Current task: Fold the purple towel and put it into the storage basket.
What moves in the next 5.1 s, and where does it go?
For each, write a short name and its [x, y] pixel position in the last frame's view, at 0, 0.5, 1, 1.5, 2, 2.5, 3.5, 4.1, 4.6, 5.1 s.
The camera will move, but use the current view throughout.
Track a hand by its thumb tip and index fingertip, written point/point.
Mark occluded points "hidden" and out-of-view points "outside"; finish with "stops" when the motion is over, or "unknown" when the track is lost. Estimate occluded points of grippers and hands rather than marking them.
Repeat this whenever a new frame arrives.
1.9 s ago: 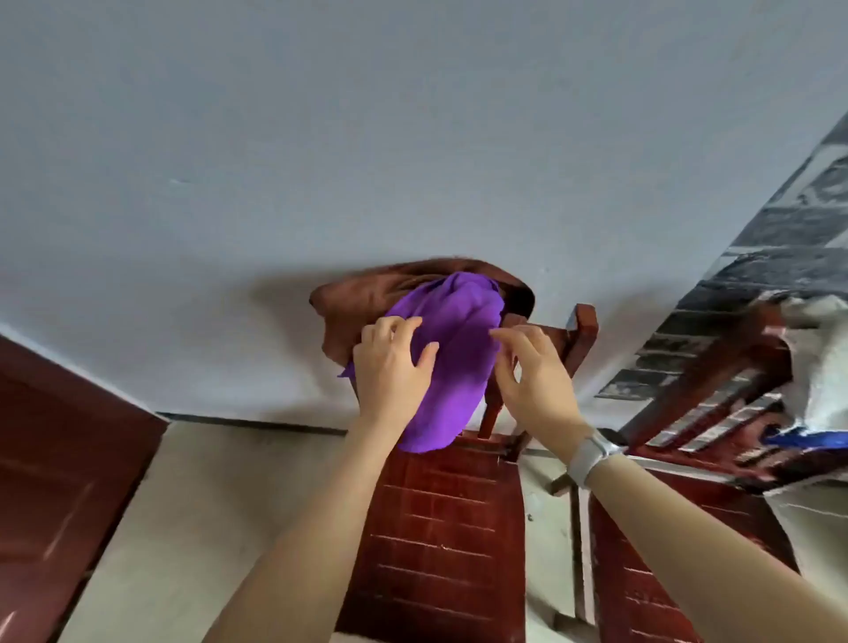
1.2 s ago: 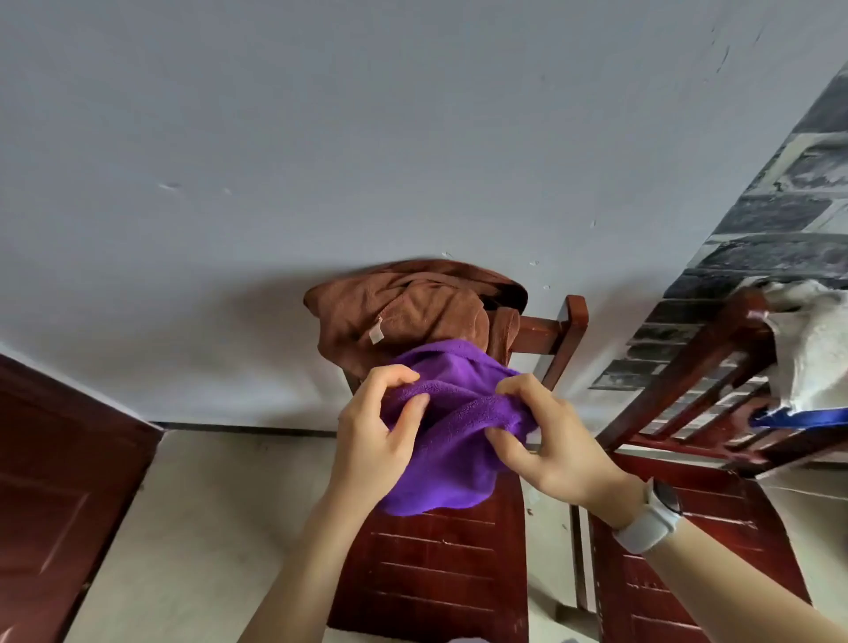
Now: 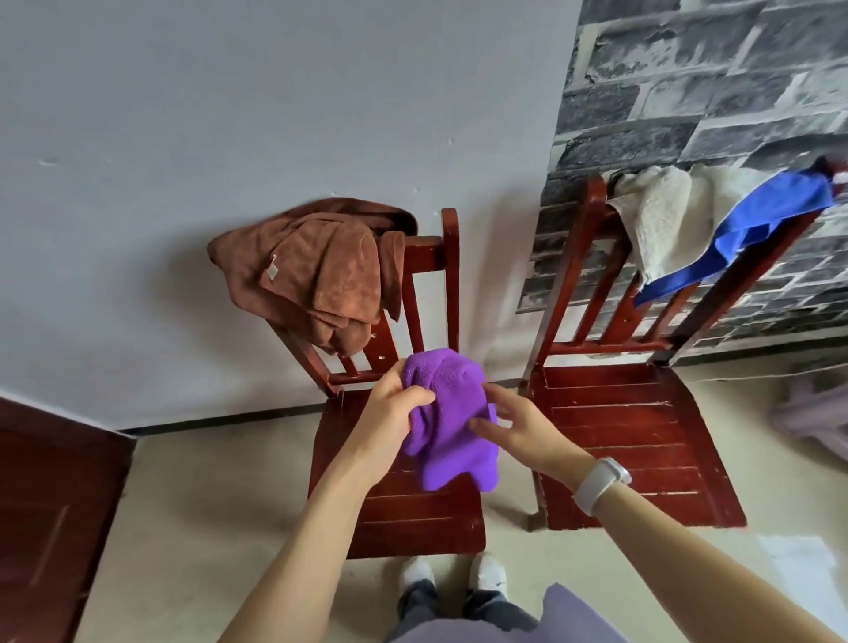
purple towel: [450, 419] [389, 457] [336, 447] [394, 455] [351, 425] [366, 448] [395, 522] [391, 534] [392, 463] [401, 463]
left hand: [436, 392]/[452, 364] [332, 401]/[342, 380] [265, 445]/[264, 387] [350, 414]/[349, 407] [305, 412]/[308, 404] [225, 447]/[216, 433] [268, 505]/[272, 502] [282, 503]/[286, 498] [316, 406]/[317, 405] [331, 485]/[325, 484]
right hand: [468, 425]/[461, 395] [441, 439]/[420, 433] [401, 424]/[392, 417] [416, 394]/[414, 383] [386, 403]/[377, 409] [474, 364]/[467, 360] [514, 491]/[513, 487] [488, 493]/[487, 492] [464, 398]/[470, 400] [482, 487]/[482, 487]

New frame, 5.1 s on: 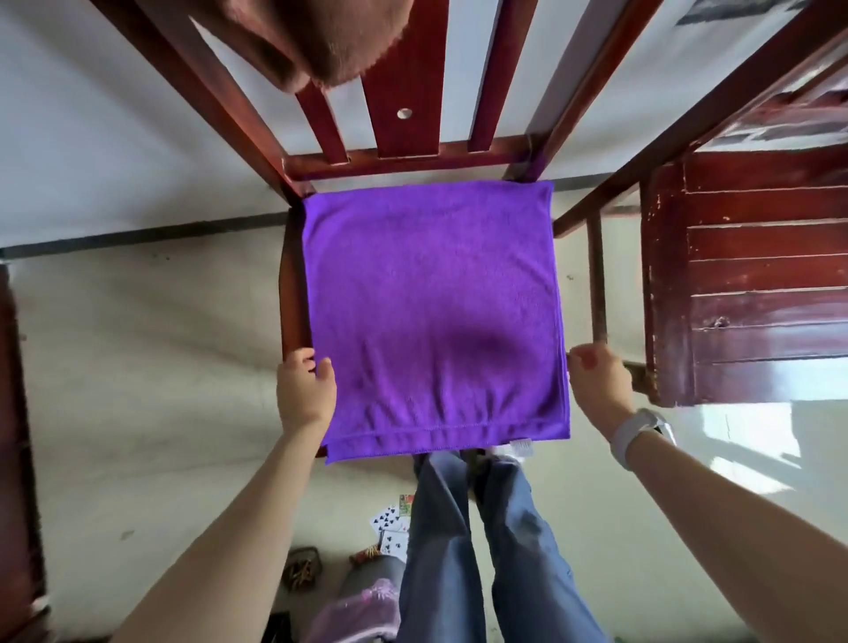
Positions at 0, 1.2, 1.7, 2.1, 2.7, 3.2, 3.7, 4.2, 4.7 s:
purple towel: [435, 318] [441, 322] [441, 329] [441, 328] [447, 342] [466, 367] [539, 568] [468, 513] [488, 579]
left hand: [321, 357]/[311, 352] [304, 430]/[303, 433] [337, 457]/[332, 457] [326, 454]/[328, 458] [308, 459]/[298, 462] [207, 446]/[176, 396] outside/[153, 620] [125, 549]/[146, 519] [92, 602]/[115, 560]
right hand: [577, 359]/[570, 355] [599, 406]/[597, 408] [573, 441]/[571, 442] [576, 425]/[570, 430] [603, 425]/[612, 427] [748, 361]/[738, 322] outside [829, 443]/[784, 427] outside/[808, 451]

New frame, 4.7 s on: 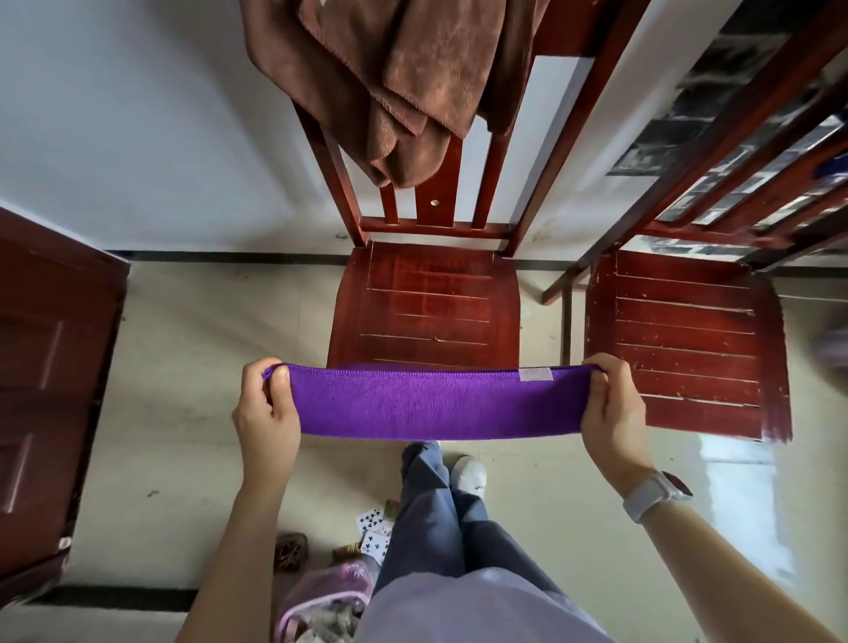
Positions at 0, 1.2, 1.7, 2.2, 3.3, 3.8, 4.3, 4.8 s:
purple towel: [435, 403] [420, 299] [423, 329] [424, 339] stops
left hand: [274, 368]/[278, 362] [327, 236]/[329, 233] [335, 340]/[334, 344] [329, 386]/[333, 383] [389, 331]/[371, 302] [396, 368]/[381, 340] [393, 368]/[382, 342] [387, 370]/[380, 342]
right hand: [598, 372]/[581, 362] [529, 245]/[522, 238] [517, 359]/[515, 352] [513, 393]/[508, 386] [514, 328]/[525, 308] [498, 358]/[514, 357] [501, 354]/[499, 359] [486, 329]/[492, 325]

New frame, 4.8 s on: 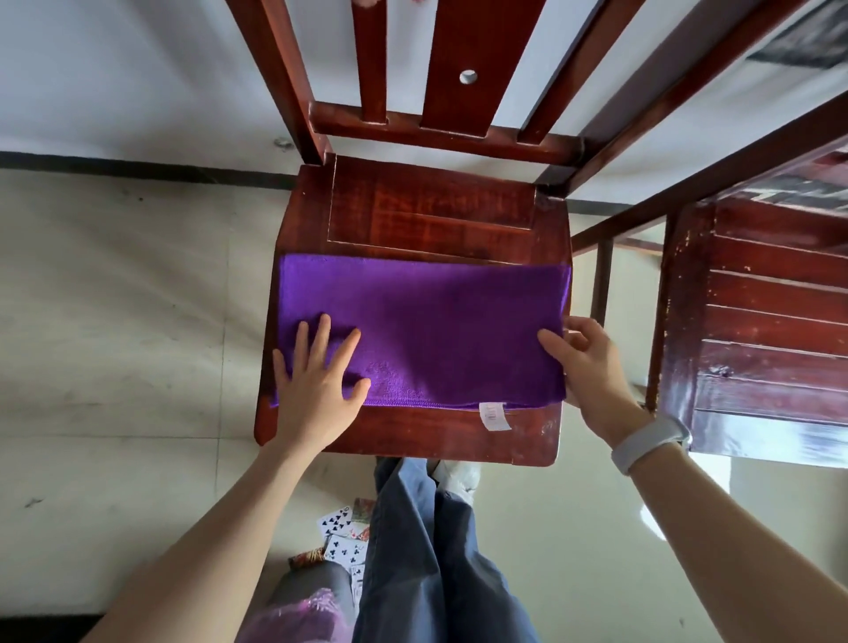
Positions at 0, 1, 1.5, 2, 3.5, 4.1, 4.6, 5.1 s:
purple towel: [424, 331] [349, 329] [352, 322] [352, 322] [426, 372] outside outside outside
left hand: [366, 380]/[353, 333] [287, 389]/[292, 392] [316, 370]/[299, 334] [324, 365]/[295, 325] [356, 338]/[348, 322] outside outside outside
right hand: [538, 329]/[548, 322] [320, 254]/[322, 240] [361, 336]/[339, 310] [373, 360]/[358, 326] [484, 366]/[487, 352] outside outside outside

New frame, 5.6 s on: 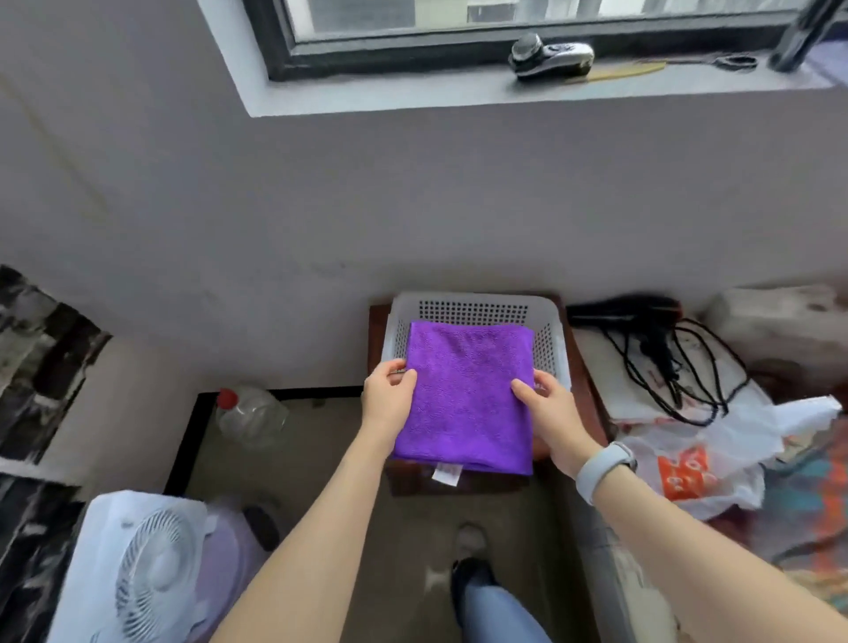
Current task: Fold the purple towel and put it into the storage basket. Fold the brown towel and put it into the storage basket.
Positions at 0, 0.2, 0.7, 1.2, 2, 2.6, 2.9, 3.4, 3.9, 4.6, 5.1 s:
purple towel: [466, 395] [464, 340] [454, 360] [450, 355] [450, 355] hidden hidden hidden hidden hidden hidden
left hand: [413, 367]/[409, 361] [416, 318]/[414, 314] [442, 354]/[435, 321] [443, 379]/[430, 334] [208, 470]/[194, 451] unknown
right hand: [512, 378]/[510, 371] [499, 328]/[499, 322] [484, 355]/[489, 343] [468, 383]/[459, 345] [286, 418]/[274, 415] unknown

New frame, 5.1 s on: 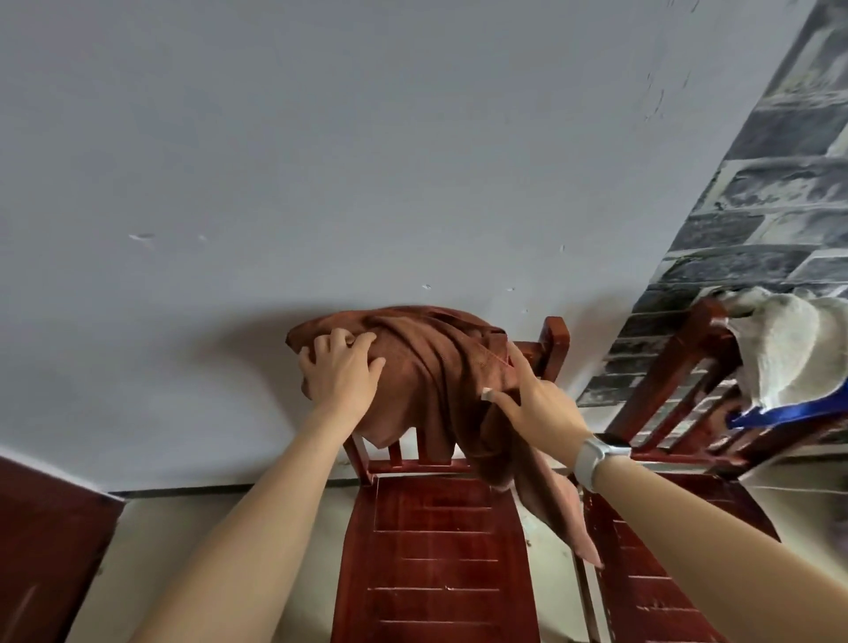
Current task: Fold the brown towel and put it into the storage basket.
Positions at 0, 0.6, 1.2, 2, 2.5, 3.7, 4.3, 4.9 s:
brown towel: [457, 391] [439, 426] [474, 516] [601, 596] [585, 544] [526, 535] [486, 524] [489, 499]
left hand: [379, 356]/[369, 333] [391, 426]/[382, 421] [419, 497]/[425, 490] [558, 518]/[562, 489] [558, 451]/[568, 460] [552, 456]/[583, 469] [411, 434]/[421, 426] [437, 422]/[473, 395]
right hand: [490, 384]/[508, 336] [481, 423]/[476, 410] [505, 493]/[501, 486] [567, 509]/[565, 504] [663, 547]/[664, 544] [514, 504]/[501, 473] [560, 463]/[542, 455] [574, 432]/[562, 434]

